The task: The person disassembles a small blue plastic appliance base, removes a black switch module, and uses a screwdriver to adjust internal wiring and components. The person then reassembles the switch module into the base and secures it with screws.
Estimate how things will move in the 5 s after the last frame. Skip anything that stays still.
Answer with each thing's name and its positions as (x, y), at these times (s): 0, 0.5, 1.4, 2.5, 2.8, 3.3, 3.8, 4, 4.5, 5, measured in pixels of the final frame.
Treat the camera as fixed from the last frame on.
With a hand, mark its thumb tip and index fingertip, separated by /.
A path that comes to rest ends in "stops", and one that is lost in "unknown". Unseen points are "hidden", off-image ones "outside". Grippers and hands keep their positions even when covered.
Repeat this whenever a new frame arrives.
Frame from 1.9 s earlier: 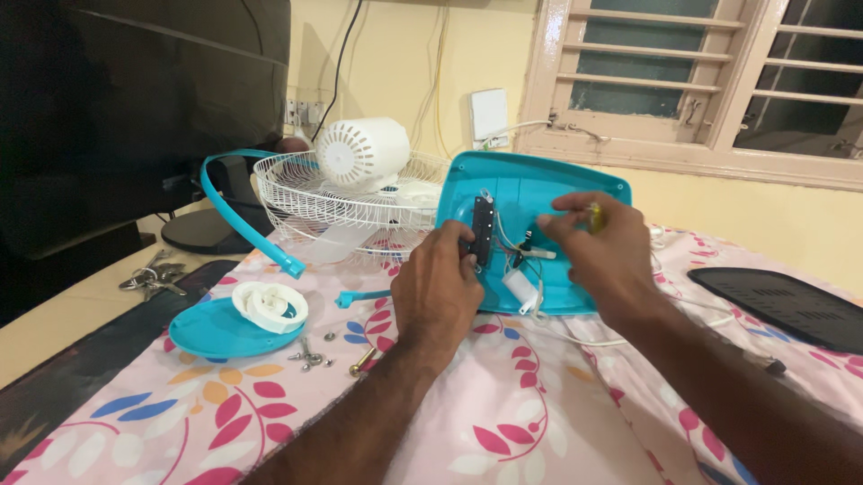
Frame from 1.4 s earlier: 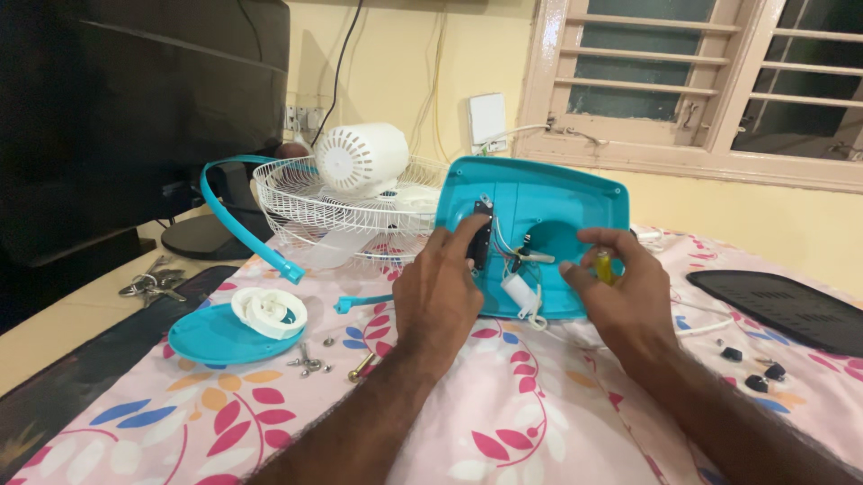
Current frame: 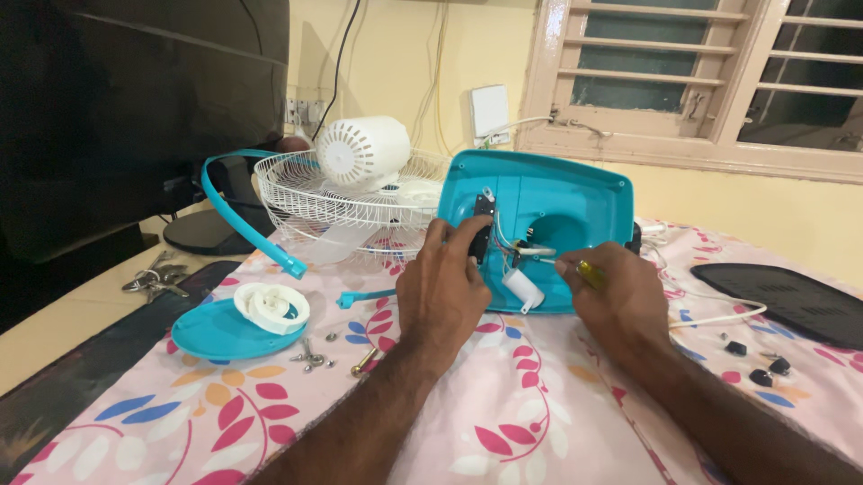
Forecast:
yellow-handled screwdriver: (589, 275) (612, 265) (588, 284) (596, 273) (601, 263) (565, 287) (556, 272) (551, 260) (545, 251) (538, 244)
white cylindrical capacitor: (522, 287) (522, 287) (522, 287) (556, 250) (555, 252) (522, 286) (518, 285) (515, 273) (518, 251) (515, 231)
right hand: (560, 266)/(569, 264) (589, 253)/(591, 257) (575, 288)/(570, 288) (554, 261)/(573, 232) (567, 252)/(578, 238) (532, 284)/(542, 252) (525, 294)/(528, 242) (525, 290)/(539, 247) (512, 269)/(536, 240) (508, 247)/(537, 224)

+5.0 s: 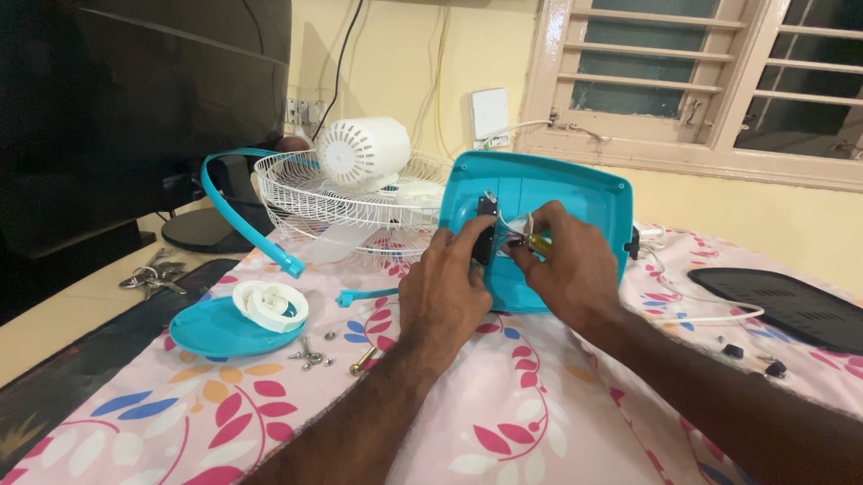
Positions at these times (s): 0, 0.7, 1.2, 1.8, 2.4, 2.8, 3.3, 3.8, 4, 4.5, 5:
yellow-handled screwdriver: (538, 245) (562, 258) (579, 241) (563, 237) (594, 225) (612, 258) (644, 239) (596, 243) (593, 242) (603, 225) (580, 221)
white cylindrical capacitor: (515, 232) (515, 235) (507, 244) (522, 225) (523, 229) (545, 224) (572, 222) (541, 236) (538, 238) (542, 219) (535, 221)
right hand: (508, 248)/(537, 225) (536, 265)/(532, 250) (550, 265)/(539, 240) (528, 246)/(546, 221) (541, 220)/(548, 238) (560, 217)/(568, 231) (597, 217)/(591, 217) (546, 257)/(551, 236) (537, 260)/(552, 241) (545, 225)/(555, 217) (532, 214)/(536, 206)

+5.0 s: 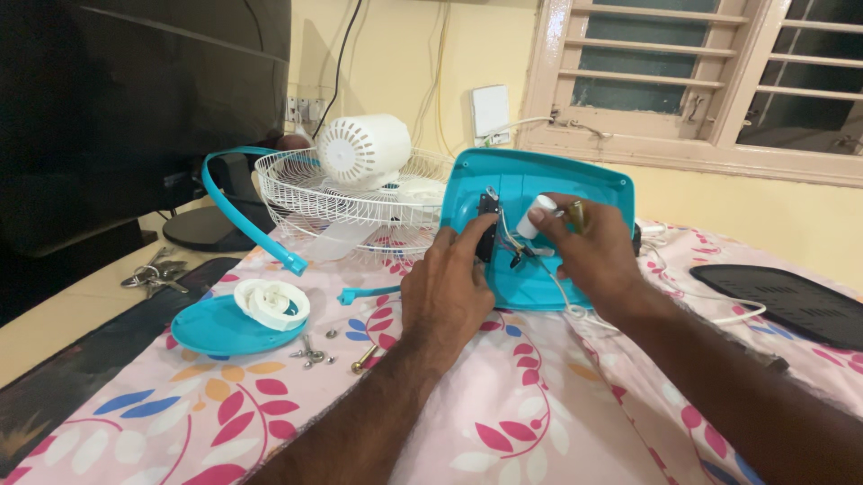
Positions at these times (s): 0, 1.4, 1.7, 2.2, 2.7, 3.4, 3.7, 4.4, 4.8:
yellow-handled screwdriver: (580, 217) (587, 221) (592, 224) (595, 250) (623, 283) (626, 254) (602, 270) (579, 289) (569, 286)
white cylindrical capacitor: (535, 217) (524, 225) (526, 227) (533, 241) stops
left hand: (476, 271)/(490, 216) (476, 272)/(490, 216) (477, 273)/(489, 217) (478, 273)/(489, 215) (473, 269)/(488, 217) (465, 272)/(466, 235) (471, 264)/(468, 239) (480, 265)/(472, 247) (475, 267)/(471, 247)
right hand: (532, 211)/(536, 202) (543, 224)/(543, 209) (545, 233)/(545, 209) (561, 267)/(549, 237) (640, 220)/(613, 251) (650, 218)/(615, 246) (619, 232)/(590, 269) (584, 255)/(568, 294) (578, 253)/(565, 294)

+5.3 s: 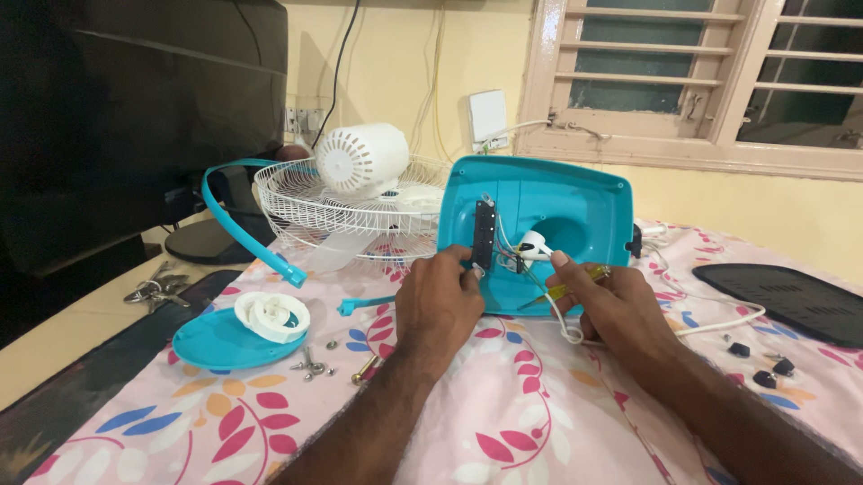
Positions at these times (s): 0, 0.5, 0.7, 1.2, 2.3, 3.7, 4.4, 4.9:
yellow-handled screwdriver: (561, 290) (575, 273) (576, 270) (583, 266) (566, 284) (579, 259) (621, 247) (562, 280)
left hand: (473, 272)/(467, 256) (470, 271)/(465, 264) (469, 272)/(465, 264) (471, 272)/(465, 264) (467, 274)/(484, 211) (475, 251)/(469, 252) (515, 277)/(501, 297) (482, 264)/(486, 255)
right hand: (561, 258)/(554, 294) (578, 244)/(570, 270) (582, 241)/(571, 267) (582, 238)/(572, 257) (548, 260)/(551, 293) (535, 272)/(556, 298) (577, 253)/(561, 259) (531, 294)/(548, 284)

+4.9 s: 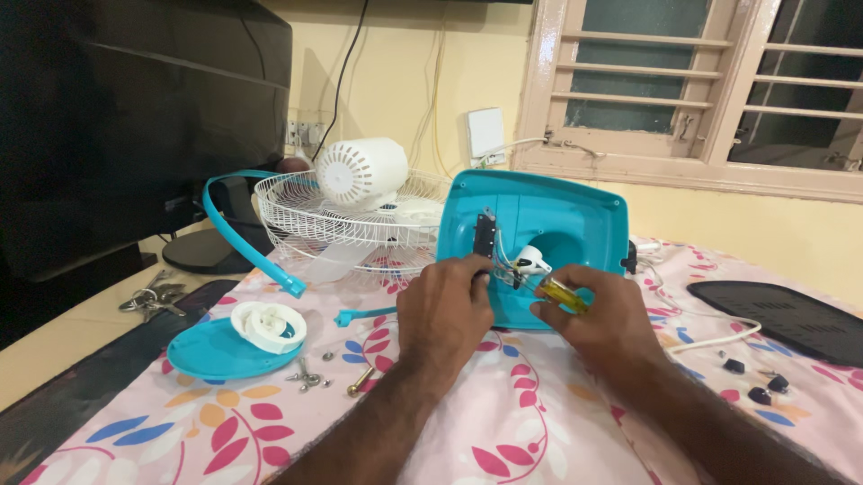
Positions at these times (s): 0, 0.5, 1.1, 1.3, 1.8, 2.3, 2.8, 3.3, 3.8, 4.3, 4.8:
black switch module: (484, 245) (487, 245) (487, 255) (487, 280) (497, 318) (491, 316) (508, 315) (511, 291) (497, 269) (489, 254) (488, 251)
yellow-handled screwdriver: (562, 295) (561, 292) (568, 288) (564, 302) (571, 281) (547, 293) (569, 301) (566, 307) (540, 260) (534, 220) (528, 220)
white cylindrical capacitor: (531, 260) (531, 261) (526, 265) (518, 272) (520, 287) (522, 292) hidden hidden hidden (528, 313) (528, 313)
left hand: (483, 278)/(487, 269) (494, 281)/(494, 272) (500, 289)/(473, 281) (484, 298)/(465, 263) (468, 300)/(477, 283) (474, 312)/(490, 288) (472, 300)/(488, 301) (473, 282)/(481, 281) (480, 283)/(476, 268) (479, 290)/(473, 283) (474, 280)/(468, 276)
right hand: (531, 308)/(548, 299) (524, 298)/(537, 254) (532, 292)/(531, 279) (529, 310)/(528, 302) (545, 283)/(552, 261) (538, 302)/(526, 270) (531, 300)/(529, 293) (520, 317)/(554, 298) (517, 266)/(520, 250) (504, 241)/(505, 224) (502, 237)/(513, 216)

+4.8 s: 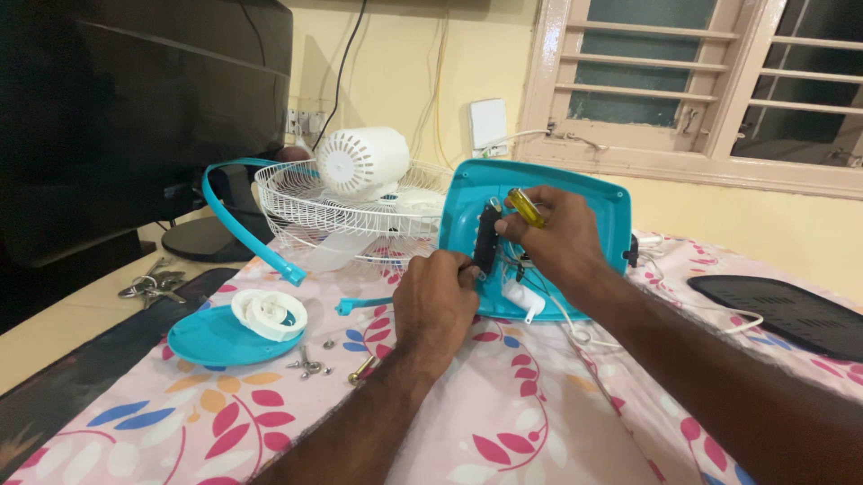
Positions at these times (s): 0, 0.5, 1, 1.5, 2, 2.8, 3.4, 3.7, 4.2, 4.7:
yellow-handled screwdriver: (527, 210) (524, 209) (539, 221) (596, 230) (545, 257) (655, 268) (641, 313) (663, 335) stops
left hand: (472, 270)/(467, 266) (476, 265)/(462, 270) (473, 256)/(434, 241) (480, 256)/(447, 230) (490, 259)/(458, 234) (490, 258)/(463, 242) stops
right hand: (501, 227)/(512, 206) (497, 225)/(507, 215) (507, 239)/(517, 223) (543, 238)/(555, 235) (514, 263)/(510, 238) (647, 256)/(648, 261) (643, 327)/(655, 320) (724, 318)/(729, 313) (774, 369)/(759, 362) (765, 351)/(760, 352)

